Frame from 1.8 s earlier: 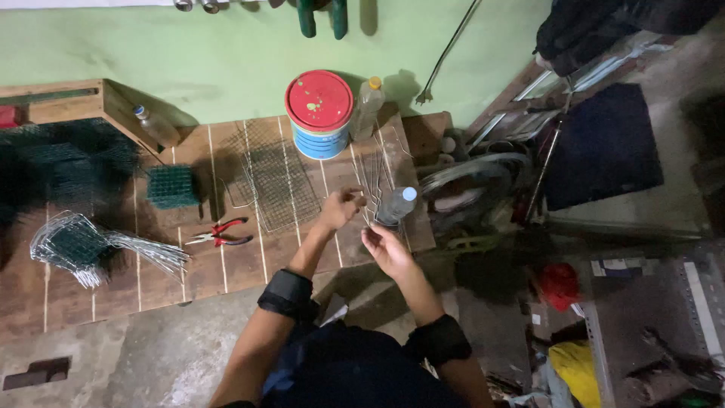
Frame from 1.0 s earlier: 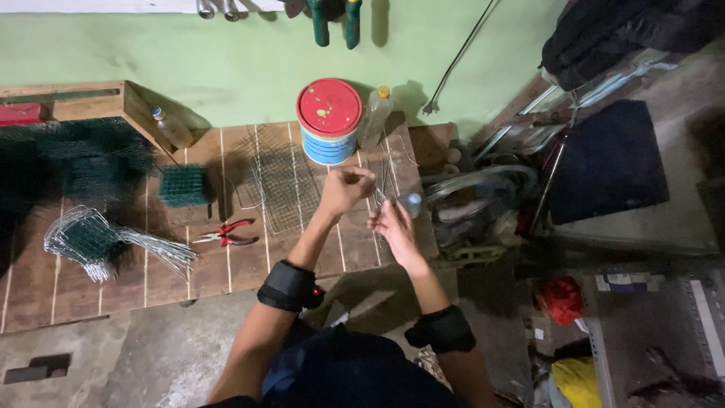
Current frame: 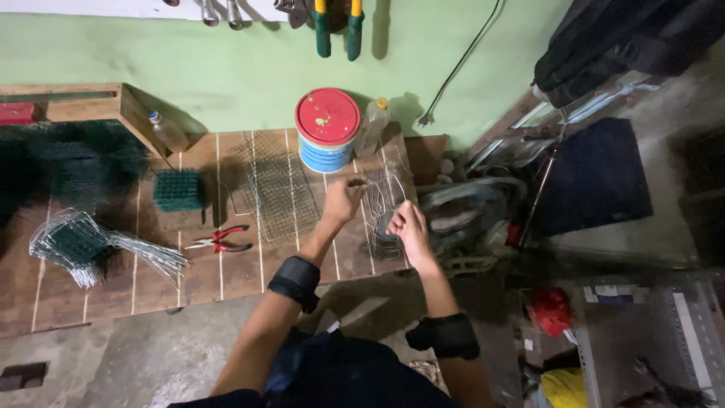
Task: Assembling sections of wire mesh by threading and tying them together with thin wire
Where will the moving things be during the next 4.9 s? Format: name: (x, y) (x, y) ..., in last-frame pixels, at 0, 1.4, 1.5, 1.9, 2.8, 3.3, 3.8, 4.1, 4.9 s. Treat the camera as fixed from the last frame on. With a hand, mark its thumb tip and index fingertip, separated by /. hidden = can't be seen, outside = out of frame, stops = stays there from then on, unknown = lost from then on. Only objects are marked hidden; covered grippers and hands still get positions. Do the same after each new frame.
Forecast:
long bent wire frame: (372, 188) (363, 177) (367, 173) (361, 168) (278, 155) (157, 168) (109, 159) (100, 159) (100, 157)
bent wire piece: (400, 198) (433, 221) (438, 217) (397, 194) (313, 175) (239, 208) hidden hidden hidden
red-handled pliers: (220, 241) (220, 241) (220, 241) (220, 241) (220, 241) (220, 241) (237, 244) (234, 244) (154, 215)
left hand: (365, 188)/(363, 178) (373, 193)/(366, 188) (378, 199)/(373, 195) (377, 213)/(375, 191) (274, 180)/(274, 162) (147, 174)/(141, 146) (103, 173)/(96, 145) (93, 172)/(87, 147) (93, 170)/(88, 144)
right hand: (408, 202)/(401, 217) (427, 228)/(448, 239) (435, 220)/(453, 237) (404, 212)/(410, 217) (305, 197)/(305, 192) (242, 198)/(244, 190) (254, 257)/(249, 237) (257, 256)/(253, 235) (206, 198)/(218, 157)

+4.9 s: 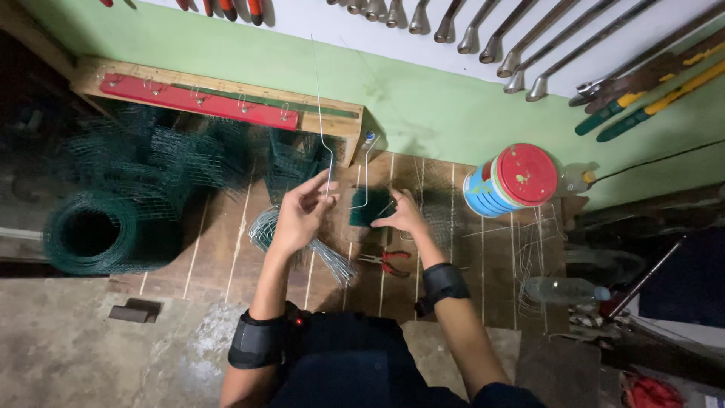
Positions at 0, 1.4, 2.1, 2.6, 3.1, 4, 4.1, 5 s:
long bent wire frame: (338, 187) (343, 184) (356, 194) (361, 199) (362, 193) (369, 179) (370, 179) (406, 177)
small green wire mesh panel: (369, 205) (372, 205) (392, 200) (379, 197) (380, 199) (384, 192) (386, 192) (419, 190)
left hand: (330, 200)/(328, 171) (334, 196)/(334, 170) (346, 194)/(353, 178) (345, 197)/(352, 167) (359, 203)/(359, 180) (378, 207)/(370, 170) (379, 207)/(373, 170) (408, 201)/(401, 177)
right hand: (373, 226)/(387, 185) (385, 209)/(389, 199) (412, 193)/(414, 185) (388, 186)/(400, 176) (398, 173)/(420, 164) (410, 182)/(411, 180) (413, 181)/(410, 178) (445, 187)/(452, 177)

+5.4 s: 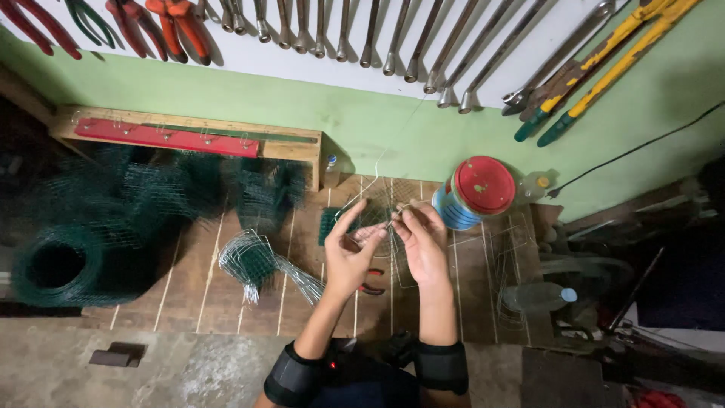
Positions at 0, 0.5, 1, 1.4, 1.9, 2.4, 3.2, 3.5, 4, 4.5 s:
long bent wire frame: (362, 204) (356, 205) (355, 204) (355, 206) (357, 207) (361, 206) (352, 198) (339, 189) (315, 185) (305, 179)
red-handled pliers: (368, 282) (368, 282) (368, 282) (368, 282) (368, 282) (368, 282) (368, 282) (368, 282) (353, 278) (369, 269)
small green wire mesh panel: (379, 213) (377, 209) (378, 209) (378, 211) (382, 211) (387, 212) (378, 205) (370, 201) (343, 197) (329, 193)
left hand: (381, 234)/(364, 201) (374, 234)/(357, 199) (370, 237)/(355, 199) (370, 239)/(356, 202) (374, 244)/(361, 204) (377, 243)/(359, 206) (372, 235)/(352, 203) (353, 229)/(332, 196) (331, 226)/(311, 191) (313, 221)/(294, 185)
right hand: (410, 215)/(412, 203) (410, 221)/(414, 205) (405, 224)/(402, 212) (401, 227)/(399, 215) (411, 228)/(403, 219) (414, 223)/(433, 203) (399, 212)/(417, 204) (384, 225)/(390, 208) (353, 300)/(351, 277) (362, 277)/(370, 263)

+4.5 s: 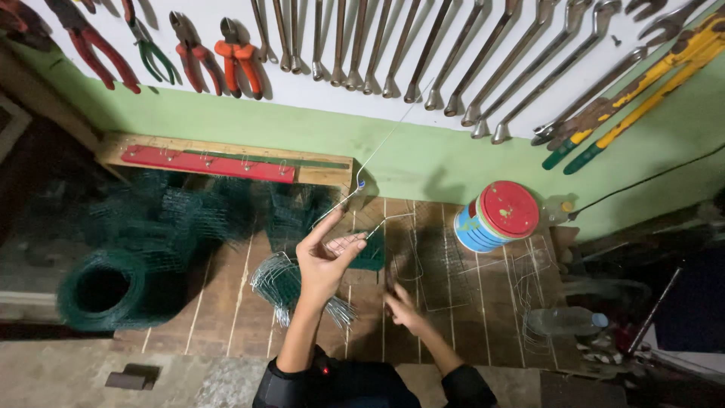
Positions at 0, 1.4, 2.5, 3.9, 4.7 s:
long bent wire frame: (351, 204) (357, 211) (362, 214) (369, 224) (358, 214)
red-handled pliers: (392, 290) (399, 246) (406, 241) (399, 252) (398, 256)
small green wire mesh panel: (374, 218) (380, 226) (384, 229) (386, 226) (380, 228)
left hand: (358, 245)/(340, 209) (367, 255)/(352, 216) (365, 253)/(356, 214) (368, 246)/(363, 230) (366, 251)/(353, 215)
right hand: (386, 299)/(393, 285) (399, 240)/(397, 237) (397, 236)/(405, 228) (405, 240)/(391, 249) (401, 243)/(393, 258)

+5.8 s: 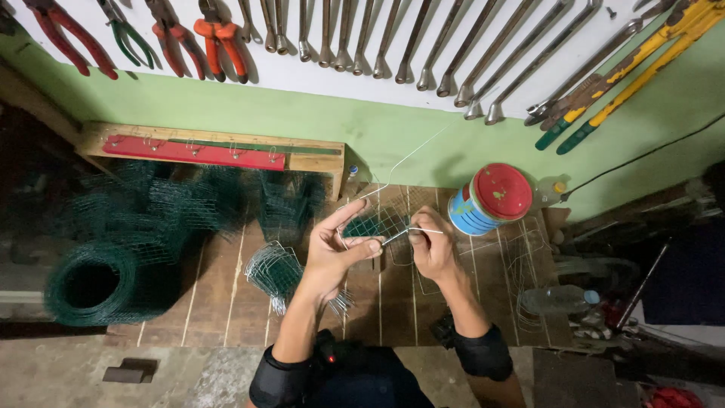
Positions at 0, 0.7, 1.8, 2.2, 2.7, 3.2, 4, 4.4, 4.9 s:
long bent wire frame: (362, 206) (372, 202) (406, 223) (404, 225) (404, 218) stops
red-handled pliers: (417, 233) (429, 227) (450, 228) (451, 224) (441, 229) (437, 234) (443, 249) (439, 250) (446, 244)
small green wire mesh panel: (386, 220) (397, 208) (414, 214) (411, 215) (405, 213) (407, 210) stops
left hand: (374, 247)/(363, 203) (387, 244)/(365, 207) (404, 241)/(398, 226) (401, 237)/(391, 232) (395, 232)/(384, 235) (391, 231)/(378, 231) (400, 232)/(385, 233) stops
right hand: (409, 232)/(412, 225) (412, 224)/(412, 221) (437, 225)/(435, 224) (437, 218)/(435, 215) (420, 229)/(424, 221) (416, 240)/(424, 208) (421, 241)/(429, 232) (421, 239)/(428, 233) (425, 235)/(433, 231)

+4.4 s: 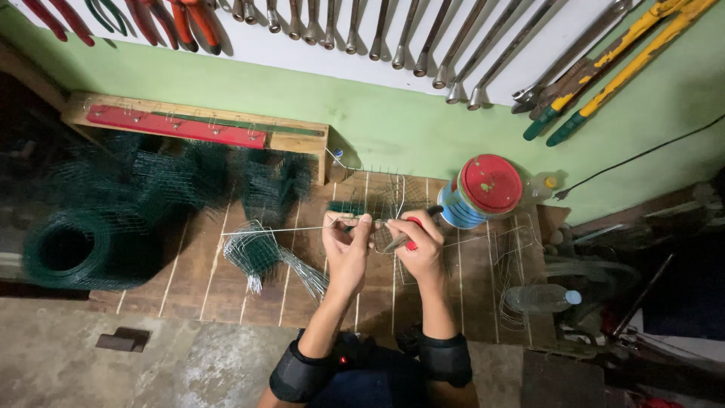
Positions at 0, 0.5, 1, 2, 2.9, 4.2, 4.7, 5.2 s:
long bent wire frame: (376, 204) (376, 202) (373, 205) (350, 195) (335, 188) (339, 190) stops
red-handled pliers: (406, 238) (414, 233) (401, 229) (385, 216) (361, 216) (365, 217) (365, 219) (372, 215)
small green wire mesh panel: (375, 195) (375, 193) (373, 195) (349, 186) (334, 176) (339, 178) (339, 178) (344, 185)
left hand: (367, 218)/(354, 217) (365, 218)/(353, 217) (364, 220)/(350, 220) (343, 210)/(327, 212) (330, 202)/(312, 206) (332, 202)/(320, 212) stops
right hand: (389, 227)/(394, 221) (394, 222)/(401, 218) (388, 226)/(381, 232) (365, 214)/(367, 209) (358, 214)/(352, 209) (365, 214)/(368, 204) (366, 215)/(362, 205) (371, 209)/(371, 198)

